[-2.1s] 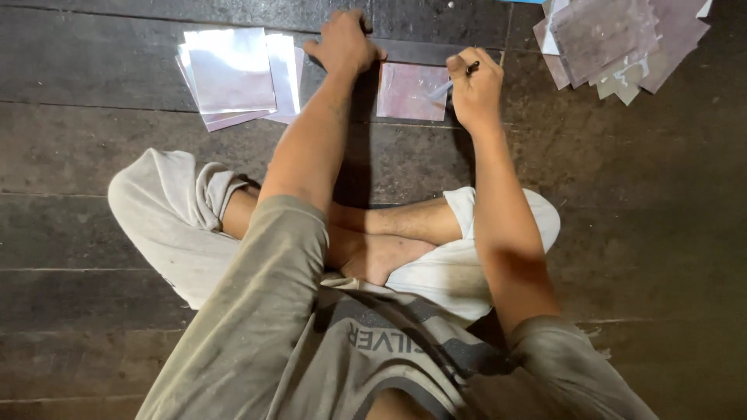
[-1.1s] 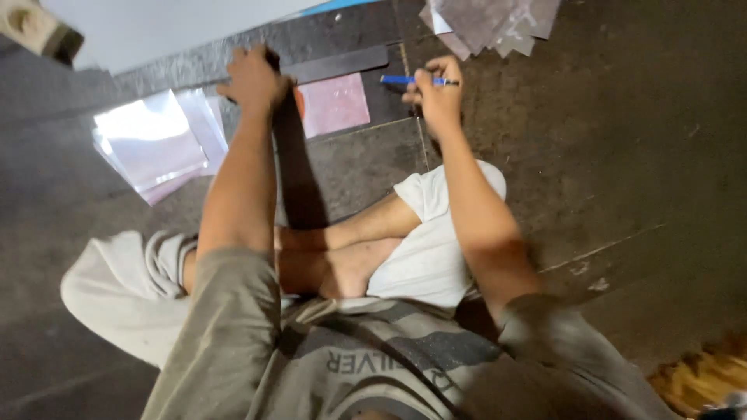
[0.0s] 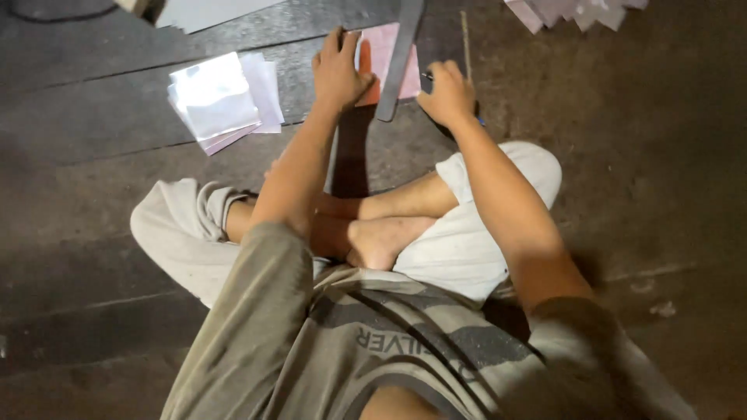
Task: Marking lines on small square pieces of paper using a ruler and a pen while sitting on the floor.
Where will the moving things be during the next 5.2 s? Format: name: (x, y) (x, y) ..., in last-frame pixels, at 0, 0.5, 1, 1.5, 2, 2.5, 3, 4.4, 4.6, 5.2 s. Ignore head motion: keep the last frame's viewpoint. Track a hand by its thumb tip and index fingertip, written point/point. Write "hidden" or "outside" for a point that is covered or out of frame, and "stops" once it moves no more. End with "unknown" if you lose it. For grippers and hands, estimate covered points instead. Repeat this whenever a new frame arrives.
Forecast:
metal ruler: (400, 54) (422, 32) (451, 24) (451, 16) (432, 17) (421, 5) (422, 19) (371, 37) (366, 28) (351, 29)
blue pen: (458, 103) (466, 103) (469, 53) (468, 41) (452, 44) hidden hidden (459, 32) (459, 24) (378, 36)
pink square sheet: (385, 64) (374, 67) (367, 55) (344, 70) (350, 76) (347, 61) (355, 64) (372, 66) stops
left hand: (369, 76)/(357, 35) (382, 101)/(352, 42) (401, 108)/(415, 55) (403, 51)/(369, 24) (367, 121)/(355, 79) (369, 92)/(350, 62) (353, 85)/(355, 56) (359, 59)/(335, 32) (338, 32)/(335, 24) (343, 32)/(328, 26)
right hand: (425, 92)/(431, 72) (423, 91)/(439, 53) (449, 63)/(458, 53) (449, 48)/(459, 27) (434, 56)/(448, 29) (424, 63)/(431, 41) (425, 73)/(437, 48) (396, 44)/(392, 21) (400, 35)/(394, 7) (378, 36)/(385, 37)

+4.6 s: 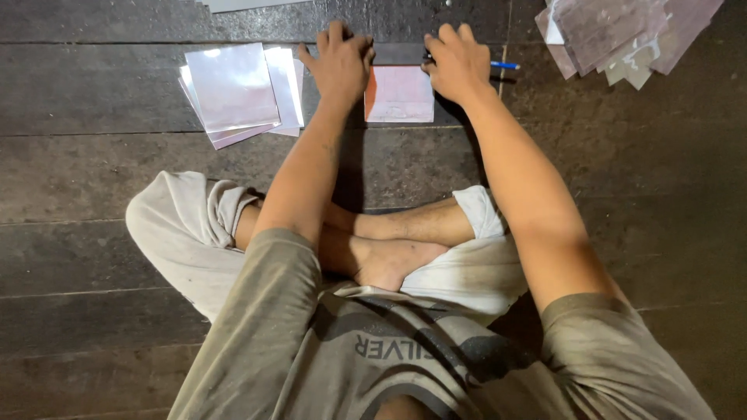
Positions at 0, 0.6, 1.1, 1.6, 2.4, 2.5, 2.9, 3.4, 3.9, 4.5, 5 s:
metal ruler: (403, 54) (384, 53) (382, 48) (390, 80) (396, 181) (396, 181) (396, 181) (387, 189) (389, 166) (394, 151) (402, 153)
blue pen: (490, 64) (416, 65) (419, 66) (498, 121) (438, 161) (435, 163) (488, 134) (455, 169) (457, 160) hidden hidden
pink square sheet: (399, 87) (399, 87) (399, 87) (399, 87) (388, 99) (397, 106) (504, 59) (565, 71) stops
bunch of shiny square sheets: (232, 87) (232, 87) (232, 87) (232, 87) (232, 87) (232, 87) (232, 87) (209, 115) (193, 111) (143, 104) (160, 116)
left hand: (368, 50)/(367, 40) (372, 49)/(358, 40) (369, 44)/(352, 31) (384, 87)/(362, 65) (374, 111)/(340, 84) (371, 106)/(337, 86) (308, 115)/(288, 96) (257, 133)/(190, 98) (224, 136)/(213, 123) (130, 150)/(127, 124) (141, 131)/(123, 138)
right hand: (429, 63)/(429, 35) (417, 66)/(424, 68) (421, 63)/(431, 70) (520, 108)/(520, 101) (423, 120)/(429, 105) (420, 118)/(431, 107) (515, 83)/(522, 71) (394, 184)/(392, 137) (402, 165)/(404, 140) (411, 147)/(410, 132) (420, 142)/(418, 128)

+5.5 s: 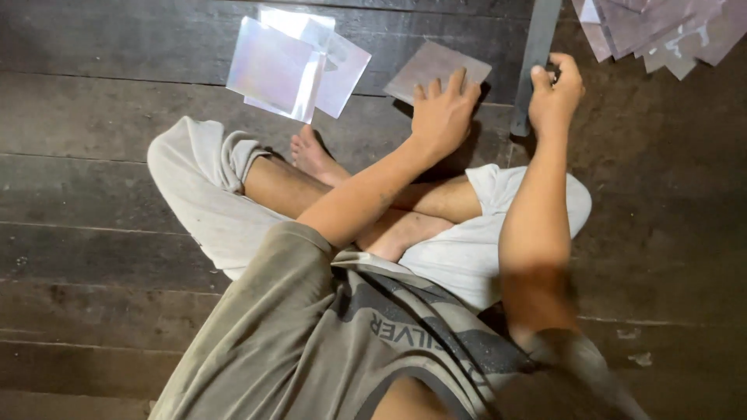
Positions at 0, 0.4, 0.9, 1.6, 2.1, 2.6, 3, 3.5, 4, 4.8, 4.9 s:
metal ruler: (535, 58) (532, 53) (519, 48) (471, 24) (466, 1) (452, 10) (445, 11) (457, 12) (489, 91) (577, 38) (576, 38)
blue pen: hidden hidden hidden (539, 48) (532, 36) (511, 33) (462, 36) (544, 50) (560, 127) hidden hidden
pink square sheet: (438, 77) (439, 73) (451, 45) (458, 48) (456, 53) (456, 53) (456, 53) (456, 53) (456, 53) (443, 95) (450, 92)
left hand: (463, 115)/(469, 88) (436, 120)/(435, 70) (465, 80)/(445, 31) (450, 70)/(425, 13) (453, 46)/(420, 8) (430, 10)/outside (427, 11)/(412, 5) (428, 12)/(415, 2) (435, 103)/(434, 77) (437, 141)/(441, 99) (451, 141)/(460, 102)
right hand: (537, 73)/(546, 59) (533, 68)/(541, 54) (525, 70)/(533, 52) (467, 46)/(470, 24) (472, 27)/(468, 10) (531, 7)/(511, 30) (456, 30)/(470, 40) (542, 43)/(559, 52) (489, 122)/(496, 63) (537, 85)/(559, 68) (538, 84)/(559, 67)

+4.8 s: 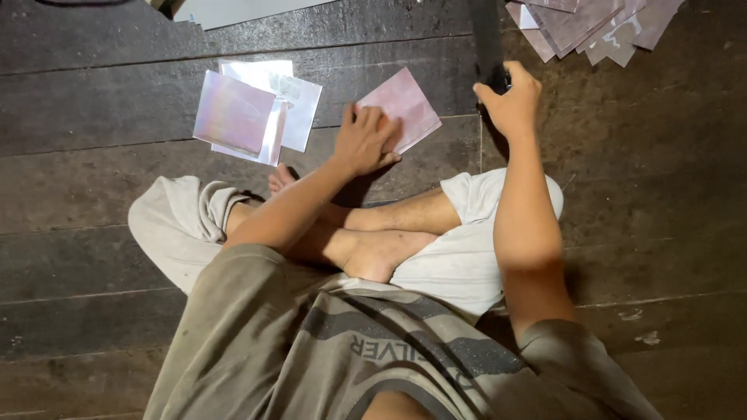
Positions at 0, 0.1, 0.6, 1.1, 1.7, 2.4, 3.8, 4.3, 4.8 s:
metal ruler: (488, 44) (488, 44) (484, 43) (481, 45) (417, 62) (397, 31) (420, 71) (489, 70) (493, 60)
blue pen: hidden hidden hidden hidden (497, 80) hidden hidden (550, 135) (530, 112)
pink square sheet: (398, 111) (403, 108) (420, 93) (398, 72) (407, 72) (407, 72) (407, 72) (407, 75) (404, 96)
left hand: (400, 155)/(397, 115) (412, 153)/(415, 115) (444, 110)/(413, 76) (418, 104)/(389, 57) (402, 94)/(363, 47) (371, 32)/(364, 22) (399, 98)/(389, 75) (402, 71)/(398, 41) (402, 131)/(382, 91)
right hand: (480, 89)/(498, 70) (482, 88)/(498, 69) (476, 85)/(493, 65) (475, 85)/(490, 63) (431, 77)/(428, 53) (423, 29)/(423, 3) (491, 87)/(473, 62) (493, 98)/(508, 70) (490, 97)/(503, 72)

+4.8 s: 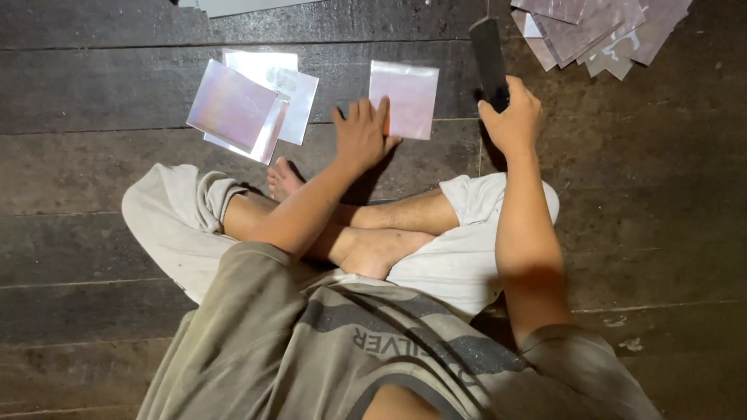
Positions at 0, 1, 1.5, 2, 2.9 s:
metal ruler: (491, 70) (414, 57) (407, 45) (398, 42) (394, 44)
blue pen: (524, 122) (490, 80) (481, 61) (454, 61) (400, 61)
pink square sheet: (403, 100) (401, 77) stops
left hand: (400, 134)/(381, 94) (397, 97)/(358, 55) (401, 91)/(370, 54) (368, 47)/(352, 36) (363, 46)/(346, 31)
right hand: (486, 106)/(500, 82) (431, 72)/(421, 44) (423, 55)/(414, 38) (434, 25)/(444, 28) (408, 52)/(417, 60)

